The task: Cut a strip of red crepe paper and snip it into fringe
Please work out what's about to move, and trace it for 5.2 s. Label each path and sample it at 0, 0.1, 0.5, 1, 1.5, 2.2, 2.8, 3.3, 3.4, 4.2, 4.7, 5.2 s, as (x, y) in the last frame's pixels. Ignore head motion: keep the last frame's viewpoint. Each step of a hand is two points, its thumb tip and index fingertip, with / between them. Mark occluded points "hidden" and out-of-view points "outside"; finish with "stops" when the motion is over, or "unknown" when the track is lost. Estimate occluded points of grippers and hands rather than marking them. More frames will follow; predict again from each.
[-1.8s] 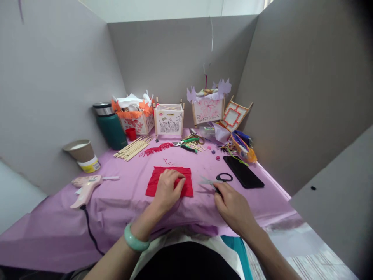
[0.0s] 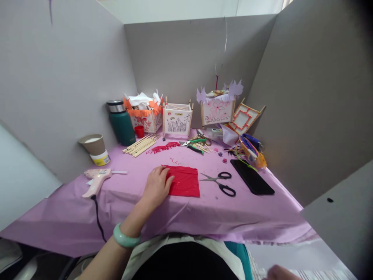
black-handled scissors: (217, 180) (217, 180) (218, 179) (227, 189) (214, 193) (211, 195) (208, 196) stops
left hand: (173, 176)/(172, 170) (176, 175)/(176, 171) (193, 186)/(193, 184) (190, 185)/(191, 186) (190, 185)/(191, 186) (195, 183)/(198, 178) (201, 191)/(203, 178) stops

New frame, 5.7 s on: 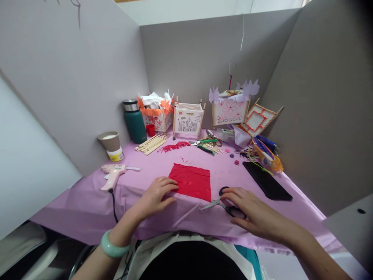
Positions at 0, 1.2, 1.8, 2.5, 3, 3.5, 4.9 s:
black-handled scissors: (221, 202) (221, 210) (225, 209) (229, 213) (230, 214) (228, 215) (225, 216)
red crepe paper sheet: (190, 182) (198, 181) (193, 181) (185, 192) (186, 186) (186, 186) (187, 191)
left hand: (176, 198)/(181, 190) (176, 171)/(176, 163) (180, 169)/(183, 168) (172, 166)/(173, 166) (171, 164)/(171, 164) (171, 163)/(171, 162) (174, 165)/(176, 165)
right hand: (232, 216)/(222, 204) (230, 229)/(217, 214) (237, 221)/(218, 214) (250, 228)/(216, 217) (258, 230)/(218, 220) (245, 234)/(220, 224) (237, 240)/(215, 224)

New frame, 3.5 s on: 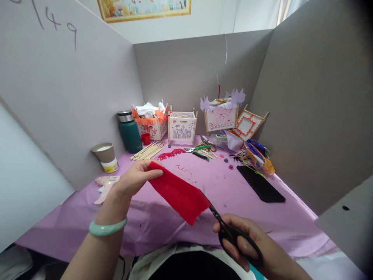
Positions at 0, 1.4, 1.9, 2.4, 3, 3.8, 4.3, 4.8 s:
red crepe paper sheet: (180, 194) (182, 199) (183, 200) (182, 201) (183, 199) (183, 200) (184, 202) (181, 200)
left hand: (164, 172)/(164, 171) (167, 174)/(169, 174) (168, 174)/(169, 174) (168, 176)/(169, 176) (168, 175)/(169, 175) (167, 178)/(168, 177) stops
right hand: (237, 240)/(214, 232) (228, 246)/(210, 232) (230, 248)/(211, 235) (229, 241)/(208, 233) (228, 242)/(210, 232) (236, 237)/(210, 235) (228, 245)/(214, 236) (223, 245)/(213, 240)

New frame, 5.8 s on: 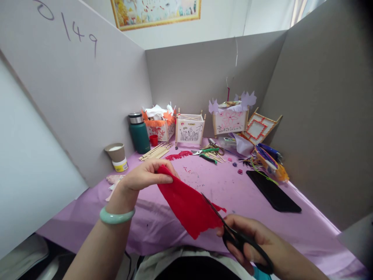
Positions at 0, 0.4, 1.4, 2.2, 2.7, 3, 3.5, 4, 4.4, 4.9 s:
red crepe paper sheet: (188, 205) (189, 207) (193, 212) (195, 217) (196, 216) (198, 217) (200, 218) (201, 219) (201, 220) (202, 223)
left hand: (174, 180)/(172, 180) (174, 181)/(173, 181) (178, 183)/(177, 182) (183, 184)/(182, 183) (185, 183)/(182, 182) (187, 185)/(184, 184) (188, 184)/(186, 184) (189, 186)/(187, 187) (189, 186)/(188, 187) (191, 189)/(189, 189)
right hand: (241, 254)/(221, 239) (247, 260)/(219, 242) (240, 254)/(218, 240) (239, 254)/(222, 243) (238, 252)/(220, 239) (236, 249)/(217, 238) (236, 246)/(218, 236) (229, 250)/(214, 236) (230, 246)/(216, 237) (225, 248)/(212, 234)

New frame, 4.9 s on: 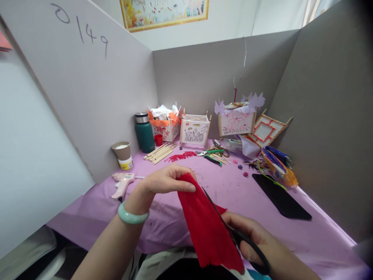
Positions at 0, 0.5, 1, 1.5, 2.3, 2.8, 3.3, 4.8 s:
black-handled scissors: (227, 226) (228, 225) (225, 224) (224, 223) (224, 222) (223, 221) (222, 220) (222, 215)
red crepe paper sheet: (207, 226) (207, 226) (208, 226) (208, 227) (209, 230) (207, 228) (205, 234) (204, 235)
left hand: (197, 191)/(195, 191) (197, 190)/(195, 191) (197, 190)/(196, 191) (198, 191)/(199, 192) (200, 194)/(202, 196) (199, 189)/(202, 193) (204, 195)/(206, 199) (206, 200)/(207, 203)
right hand: (231, 251)/(217, 237) (233, 243)/(215, 233) (230, 246)/(212, 234) (231, 245)/(209, 231) (228, 243)/(214, 232) (229, 244)/(214, 232) (231, 241)/(209, 227) (227, 229)/(212, 221)

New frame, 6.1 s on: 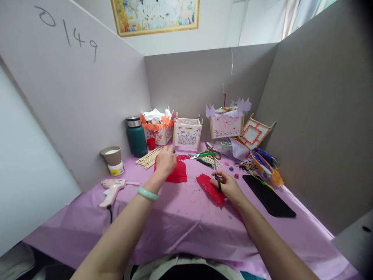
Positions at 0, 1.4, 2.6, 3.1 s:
black-handled scissors: (217, 177) (214, 179) (220, 185) (220, 185)
red crepe paper strip: (210, 190) (195, 174) (200, 172) (202, 175)
left hand: (177, 157)/(177, 151) (197, 173)/(195, 175) (204, 178)/(204, 175) (207, 184)/(208, 176)
right hand: (210, 180)/(212, 175) (216, 183)/(216, 178) (202, 173)/(203, 175) (202, 174)/(203, 175)

